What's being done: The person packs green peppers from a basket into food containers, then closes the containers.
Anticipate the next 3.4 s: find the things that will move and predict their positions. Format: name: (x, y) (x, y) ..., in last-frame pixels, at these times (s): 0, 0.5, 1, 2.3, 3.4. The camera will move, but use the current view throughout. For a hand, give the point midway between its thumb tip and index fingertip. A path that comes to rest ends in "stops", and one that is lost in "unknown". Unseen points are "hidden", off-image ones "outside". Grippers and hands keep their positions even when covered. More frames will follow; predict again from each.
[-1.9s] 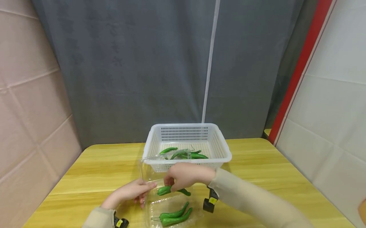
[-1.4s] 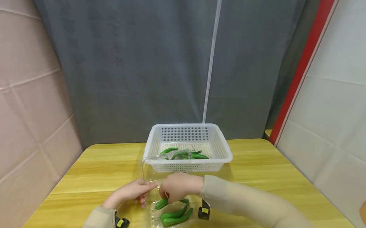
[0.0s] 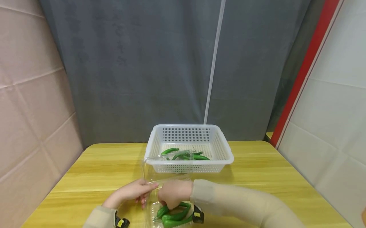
right hand: (170, 209) (172, 209) (174, 211) (173, 208) (201, 148)

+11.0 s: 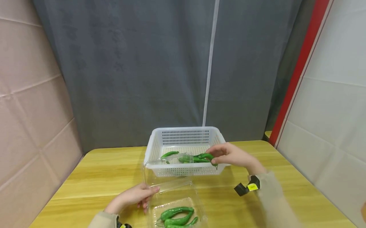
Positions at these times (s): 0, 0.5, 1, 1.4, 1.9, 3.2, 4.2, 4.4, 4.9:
curved green pepper: (205, 156) (199, 165) (185, 184) (176, 196) (172, 208) (171, 214) stops
right hand: (209, 160) (200, 169) (185, 189) (177, 200) (175, 212) (176, 216) (176, 210) (177, 206) (179, 200)

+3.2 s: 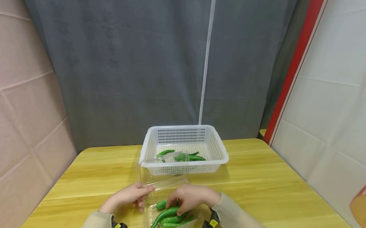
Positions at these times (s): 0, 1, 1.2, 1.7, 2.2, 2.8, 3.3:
right hand: (172, 215) (172, 208) (172, 204) (175, 198) (184, 181) (192, 151) (186, 145)

